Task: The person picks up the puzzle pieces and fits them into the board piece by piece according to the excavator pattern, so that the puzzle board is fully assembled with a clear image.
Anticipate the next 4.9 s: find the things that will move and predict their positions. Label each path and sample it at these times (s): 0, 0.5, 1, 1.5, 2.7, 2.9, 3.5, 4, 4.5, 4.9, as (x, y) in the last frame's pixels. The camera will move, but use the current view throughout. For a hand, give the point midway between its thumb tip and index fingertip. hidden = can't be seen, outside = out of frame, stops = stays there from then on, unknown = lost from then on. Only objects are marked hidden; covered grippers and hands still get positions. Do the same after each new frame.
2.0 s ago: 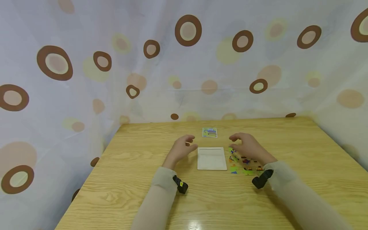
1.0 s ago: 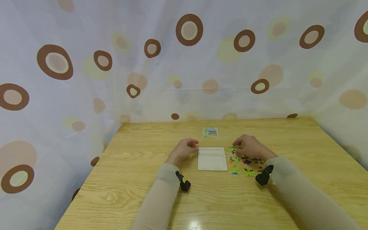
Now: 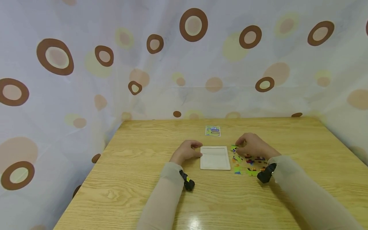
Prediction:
green puzzle piece with black spot: (234, 149) (225, 148) (217, 150) (210, 152) (206, 152) stops
right hand: (237, 146) (229, 145) (221, 147) (215, 149) (210, 149) (210, 149) (212, 147) (222, 144) (232, 143) (240, 143)

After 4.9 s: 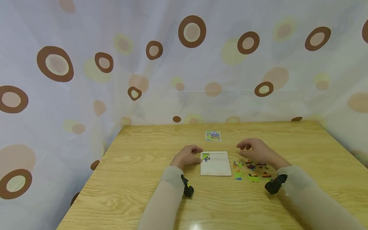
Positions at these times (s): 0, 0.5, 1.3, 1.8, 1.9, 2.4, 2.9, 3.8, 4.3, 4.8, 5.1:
puzzle piece with blue cab windows: (248, 154) (248, 154) (247, 154) (246, 153) (246, 153) (234, 152) (225, 153) (215, 156) stops
right hand: (240, 148) (247, 150) (248, 151) (247, 151) (246, 151) (236, 150) (228, 152) (218, 154) stops

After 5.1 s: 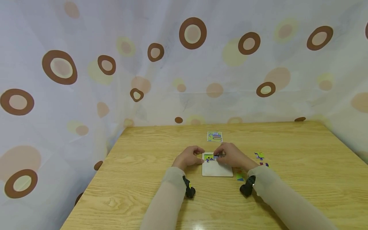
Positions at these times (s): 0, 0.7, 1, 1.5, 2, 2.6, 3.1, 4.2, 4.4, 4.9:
green corner puzzle piece with purple edge: (259, 156) (259, 156) hidden hidden hidden (259, 156) (260, 155) (244, 151) (240, 152) (229, 153)
right hand: (218, 155) (225, 149) (234, 147) (245, 148) (254, 149) (259, 153) (258, 154) (244, 150) (239, 151) (229, 153)

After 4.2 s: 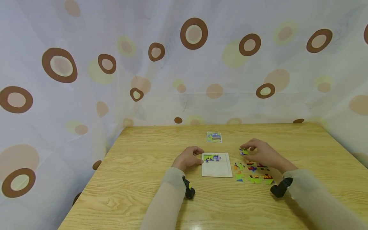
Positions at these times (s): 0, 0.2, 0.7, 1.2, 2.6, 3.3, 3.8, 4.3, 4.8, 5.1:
green corner puzzle piece with purple edge: (244, 152) (239, 152) (228, 154) (223, 157) stops
right hand: (243, 151) (239, 151) (229, 153) (224, 155) (223, 156) (223, 157) (224, 157) (225, 155) (232, 152) (235, 154)

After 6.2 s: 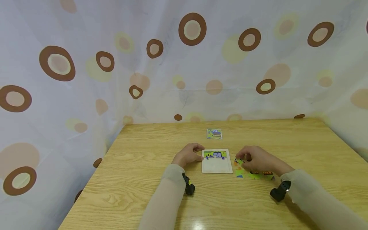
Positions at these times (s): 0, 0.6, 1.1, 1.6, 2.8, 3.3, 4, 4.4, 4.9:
green and orange puzzle piece: (239, 162) (237, 160) (229, 158) (219, 158) (209, 161) stops
right hand: (241, 159) (237, 157) (231, 156) (222, 156) (211, 160) (211, 159) (213, 158) (218, 153) (233, 151)

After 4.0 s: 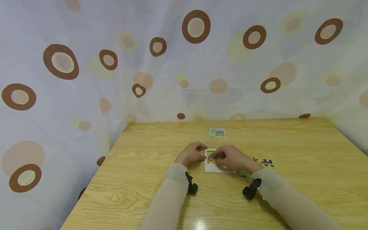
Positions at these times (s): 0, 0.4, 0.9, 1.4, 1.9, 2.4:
right hand: (216, 157) (221, 153) (237, 151) (251, 154) (255, 159) (253, 154)

